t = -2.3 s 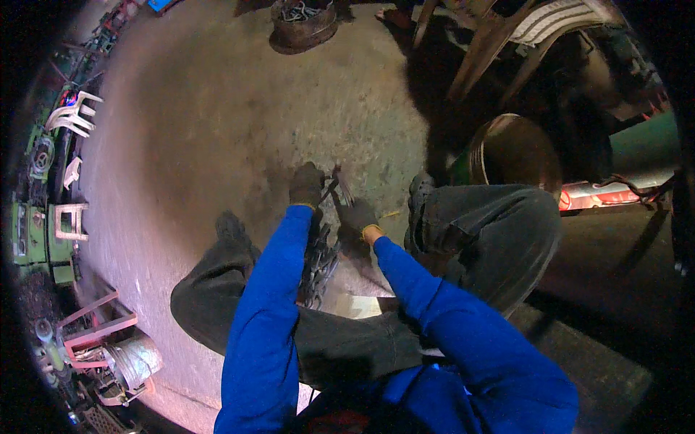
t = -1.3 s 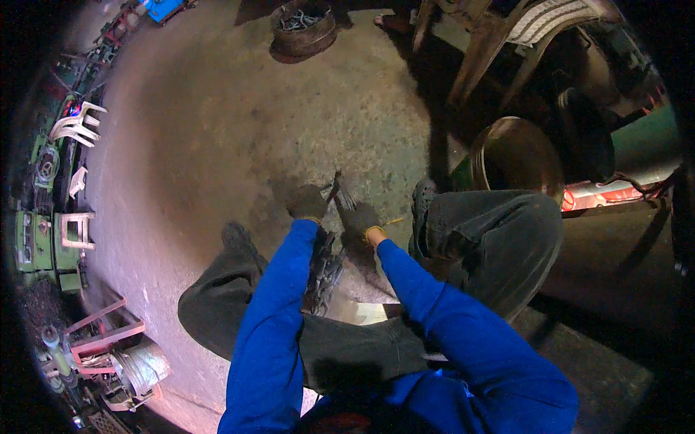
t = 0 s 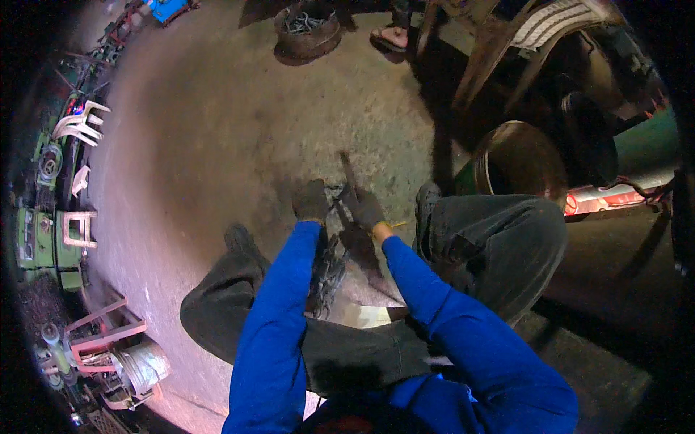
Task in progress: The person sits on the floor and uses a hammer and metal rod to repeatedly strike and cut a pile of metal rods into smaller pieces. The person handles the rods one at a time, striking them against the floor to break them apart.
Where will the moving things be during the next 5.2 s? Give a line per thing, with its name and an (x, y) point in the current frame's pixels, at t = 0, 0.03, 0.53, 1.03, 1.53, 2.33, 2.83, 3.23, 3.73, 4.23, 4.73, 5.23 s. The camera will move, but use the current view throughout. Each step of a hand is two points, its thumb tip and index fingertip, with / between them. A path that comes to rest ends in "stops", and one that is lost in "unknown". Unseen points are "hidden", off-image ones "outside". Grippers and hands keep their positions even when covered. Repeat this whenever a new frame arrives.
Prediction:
metal chipping hammer: (349, 174) (353, 188) (341, 134) (348, 194) (347, 180) (359, 210) (355, 211) (368, 201) (367, 206) (369, 202) (367, 208) (364, 211)
bent metal rod with sleeve: (333, 190) (339, 188) (330, 188) (331, 186) (333, 188) (328, 192) (313, 198) (306, 220) (304, 235) (304, 235) hidden hidden
left hand: (321, 190)/(319, 185) (322, 191)/(321, 186) (319, 189)/(319, 186) (320, 190)/(320, 188) (326, 194)/(324, 192) (331, 194)/(322, 200) (322, 194)/(308, 198) (306, 229)/(297, 231) (293, 268)/(298, 267) (311, 279)/(302, 284) (316, 257)/(306, 253) (309, 258)/(302, 255)
right hand: (343, 191)/(352, 194) (350, 203)/(360, 205) (333, 169)/(340, 170) (347, 211)/(357, 213) (346, 204)/(353, 206) (364, 237)/(361, 227) (366, 240)/(364, 232) (365, 227)/(367, 224) (364, 231)/(363, 227) (360, 226)/(364, 230) (362, 225)/(365, 219) (363, 232)/(366, 229)

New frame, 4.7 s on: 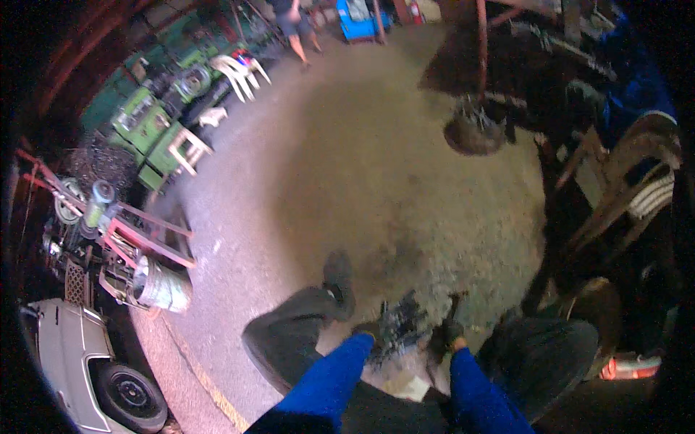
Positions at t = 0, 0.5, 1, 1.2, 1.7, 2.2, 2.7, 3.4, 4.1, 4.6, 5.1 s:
left hand: (394, 324)/(387, 316) (388, 321)/(382, 316) (387, 320)/(383, 314) (384, 321)/(382, 315) (379, 320)/(379, 315) (388, 312)/(393, 307) (381, 306)/(380, 303) (377, 329)/(370, 321) (377, 332)/(374, 322) (380, 324)/(377, 320) (369, 325)/(366, 321)

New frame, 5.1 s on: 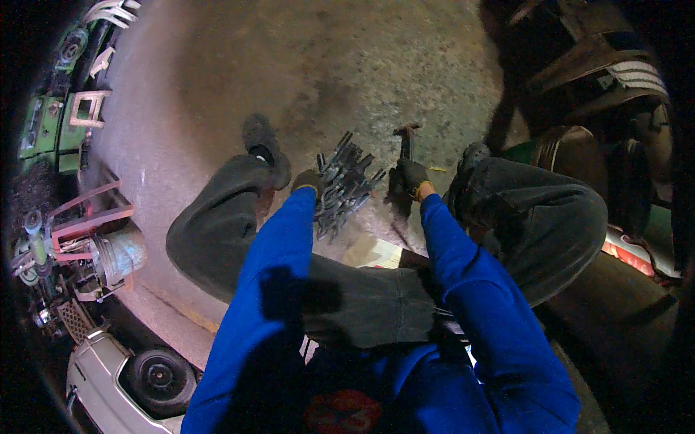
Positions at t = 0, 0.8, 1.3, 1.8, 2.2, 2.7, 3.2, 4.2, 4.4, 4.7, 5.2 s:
left hand: (320, 181)/(316, 177) (332, 168)/(320, 162) (332, 178)/(323, 165) (330, 176)/(320, 167) (336, 161)/(328, 149) (325, 188)/(322, 176) (323, 185)/(321, 176) (308, 190)/(306, 184) (306, 190)/(303, 185) (315, 193)/(309, 190) (316, 187)/(309, 184)

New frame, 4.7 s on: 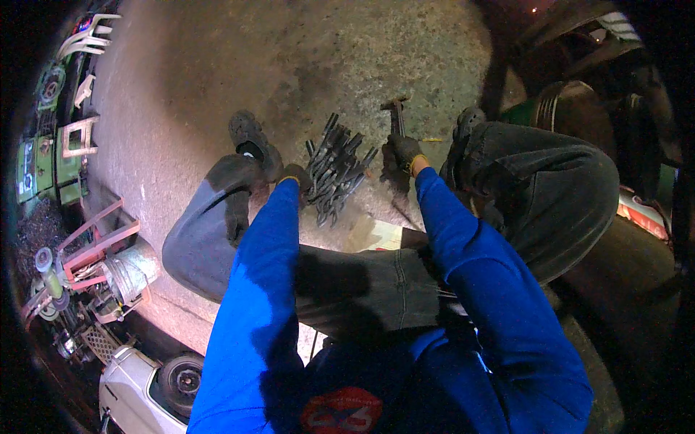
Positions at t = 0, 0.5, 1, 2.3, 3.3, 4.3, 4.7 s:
left hand: (306, 184)/(301, 181) (307, 178)/(300, 175) (308, 186)/(299, 179) (310, 185)/(302, 177) (310, 185)/(302, 178) (363, 139)/(333, 117) (362, 141)/(336, 118)

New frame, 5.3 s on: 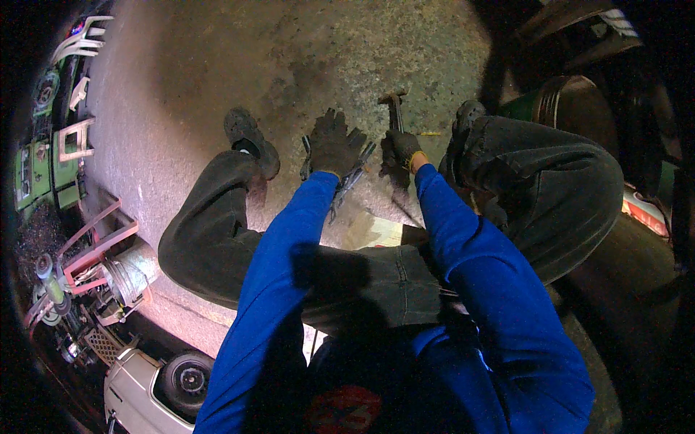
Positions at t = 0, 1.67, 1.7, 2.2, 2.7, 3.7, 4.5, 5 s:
metal chipping hammer: (395, 112) (394, 115) (393, 115) (393, 112) (391, 114) (454, 26) (446, 34) (409, 61)
bent metal rod with glowing weld: hidden hidden hidden hidden (418, 11) (418, 11) (415, 13) (383, 44)
left hand: (360, 135)/(338, 114) (356, 135)/(341, 126) (355, 134)/(341, 127) (356, 135)/(343, 130) (313, 125)/(303, 120) (268, 129)/(261, 116) (271, 110)/(262, 87) (286, 121)/(277, 106)
right hand: (388, 130)/(384, 142) (387, 132)/(383, 144) (387, 132)/(382, 144) (387, 129)/(383, 141) (382, 135)/(384, 144) (437, 36)/(445, 32) (442, 50)/(452, 53) (422, 75)/(423, 75)

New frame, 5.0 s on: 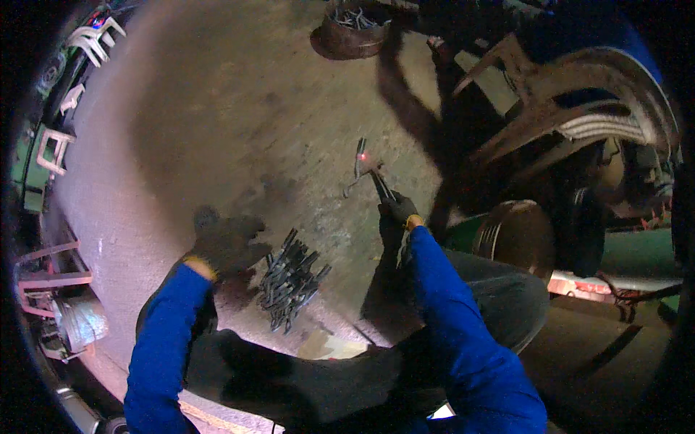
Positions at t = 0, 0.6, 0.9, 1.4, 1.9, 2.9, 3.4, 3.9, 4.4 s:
metal chipping hammer: (380, 182) (368, 223) (357, 224) (362, 232) (366, 238) (357, 217) (349, 203) (351, 199) (351, 207)
bent metal rod with glowing weld: (359, 166) (361, 167) (352, 167) (331, 195) (330, 199) (325, 193) (332, 194) stops
left hand: (267, 244)/(259, 226) (338, 187)/(335, 184) (337, 192)/(330, 187) (313, 205)/(311, 197) (314, 195)/(312, 186) (310, 193)/(307, 185) (317, 191)/(317, 185) stops
right hand: (389, 198)/(390, 196) (367, 242)/(368, 246) (361, 244)/(360, 245) (350, 249)/(354, 249) (358, 254)/(370, 247) (350, 233)/(356, 235) (343, 222)/(351, 218) stops

